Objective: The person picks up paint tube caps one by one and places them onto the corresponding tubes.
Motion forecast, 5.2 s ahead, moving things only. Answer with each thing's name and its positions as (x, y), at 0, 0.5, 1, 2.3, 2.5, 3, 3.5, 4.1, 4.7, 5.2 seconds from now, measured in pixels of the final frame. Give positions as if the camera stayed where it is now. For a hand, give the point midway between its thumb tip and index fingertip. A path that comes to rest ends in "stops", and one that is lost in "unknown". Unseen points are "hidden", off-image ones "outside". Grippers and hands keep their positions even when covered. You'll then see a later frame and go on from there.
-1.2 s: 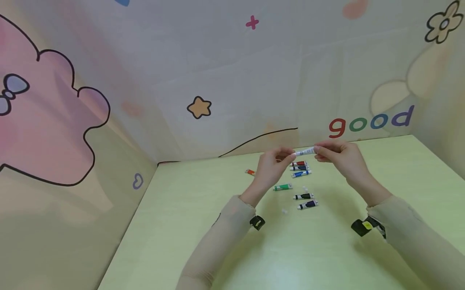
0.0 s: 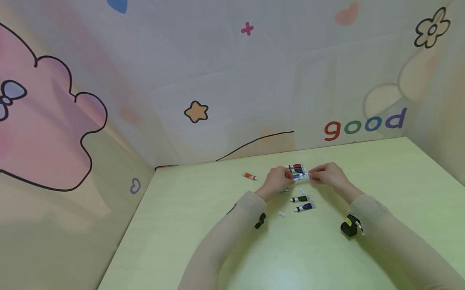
green paint tube: (285, 190) (285, 190) (285, 190) (285, 190) (285, 190) (281, 189) (280, 189) (277, 189) (259, 155) (247, 149)
left hand: (292, 178) (292, 179) (291, 180) (286, 180) (282, 181) (275, 189) (275, 190) (272, 188) (255, 155) (247, 145)
right hand: (307, 172) (307, 175) (306, 176) (307, 175) (308, 177) (306, 184) (295, 188) (295, 188) (295, 185) (294, 177)

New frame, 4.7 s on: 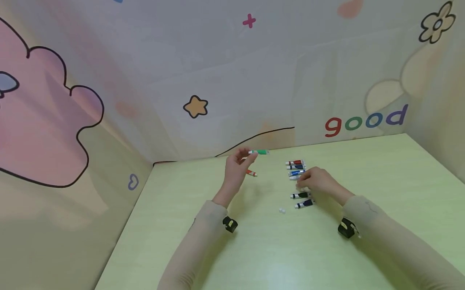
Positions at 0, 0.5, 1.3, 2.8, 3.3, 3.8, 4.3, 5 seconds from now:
green paint tube: (260, 152) (249, 146) (253, 162) (275, 183) (275, 183) (276, 185) (278, 188) (279, 190)
small white tube cap: hidden hidden (292, 161) (287, 181) (288, 181) (289, 183) (292, 187) (291, 191)
left hand: (256, 152) (248, 141) (265, 159) (285, 180) (286, 182) (287, 185) (289, 188) (290, 191)
right hand: (295, 182) (294, 174) (290, 161) (286, 178) (287, 177) (289, 182) (290, 187) (290, 191)

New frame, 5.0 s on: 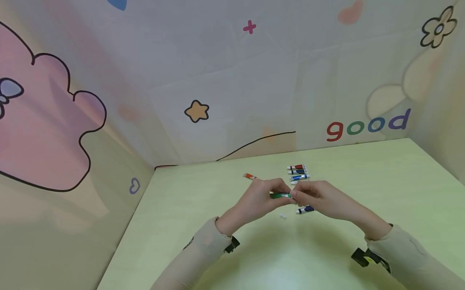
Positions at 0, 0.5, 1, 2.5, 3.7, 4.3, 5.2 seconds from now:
green paint tube: (280, 195) (284, 186) (289, 188) (301, 181) (305, 188) stops
small white tube cap: (292, 196) (298, 187) (301, 188) hidden hidden hidden hidden
left hand: (291, 196) (280, 188) (282, 187) (290, 181) (293, 185) (292, 185) (279, 197)
right hand: (291, 196) (296, 187) (299, 188) (307, 180) (311, 185) (312, 185) (309, 192)

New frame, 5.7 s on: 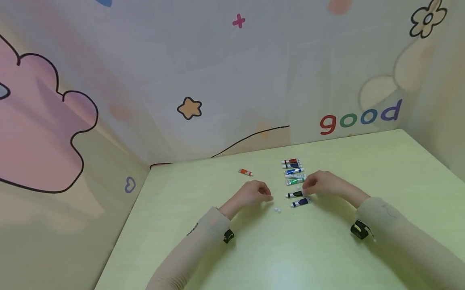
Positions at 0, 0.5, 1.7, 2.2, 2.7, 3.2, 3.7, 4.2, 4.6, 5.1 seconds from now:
black paint tube: (296, 194) (295, 195) (315, 191) (316, 190) (304, 172) (289, 172) (281, 187) stops
small white tube cap: (298, 188) hidden hidden (292, 192) (275, 173) (254, 176) (260, 186) (260, 186) (261, 187) (263, 191)
left hand: (271, 194) (282, 187) (297, 186) (292, 189) (276, 172) (257, 175) (262, 184) (262, 184) (263, 187) (266, 189)
right hand: (300, 188) (298, 190) (316, 188) (317, 187) (306, 171) (296, 173) (290, 185) (288, 185) (287, 187) (286, 190)

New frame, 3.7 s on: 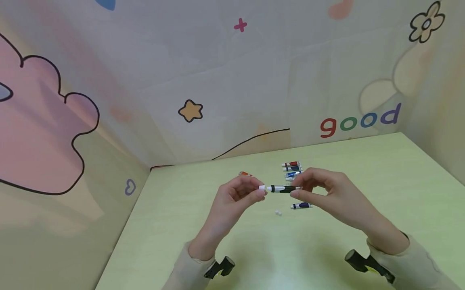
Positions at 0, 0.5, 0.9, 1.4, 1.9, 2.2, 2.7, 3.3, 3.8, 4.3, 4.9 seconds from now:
black paint tube: (283, 189) (282, 189) (281, 189) (281, 192) (279, 192) (280, 193) stops
small white tube cap: (262, 188) (262, 188) (262, 190) (265, 193) (263, 191) (264, 193) (264, 196) (265, 199) (263, 193) (265, 194) (266, 196)
left hand: (264, 187) (264, 186) (265, 189) (268, 191) (265, 190) (266, 191) (269, 194) (269, 196) (268, 192) (270, 193) (272, 194)
right hand: (292, 187) (290, 187) (289, 189) (288, 192) (287, 197) (288, 197) (289, 195) (287, 195) (283, 194) stops

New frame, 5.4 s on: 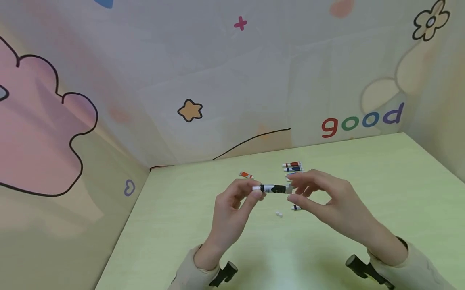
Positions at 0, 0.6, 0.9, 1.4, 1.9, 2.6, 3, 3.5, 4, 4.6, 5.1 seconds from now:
black paint tube: (275, 189) (278, 190) (278, 191) (283, 198) (276, 189) (282, 189) (282, 185) (283, 185) (291, 178) (297, 178) (298, 184)
small white tube cap: (256, 189) (259, 190) (260, 191) (265, 198) (257, 189) (265, 190) (264, 185) (269, 187) hidden hidden hidden
left hand: (262, 187) (264, 186) (264, 189) (269, 196) (261, 188) (269, 190) (265, 182) (269, 187) (277, 178) (286, 179) (288, 185)
right hand: (286, 188) (285, 189) (287, 194) (291, 197) (285, 193) (291, 188) (291, 182) (294, 182) (297, 175) (303, 174) (305, 179)

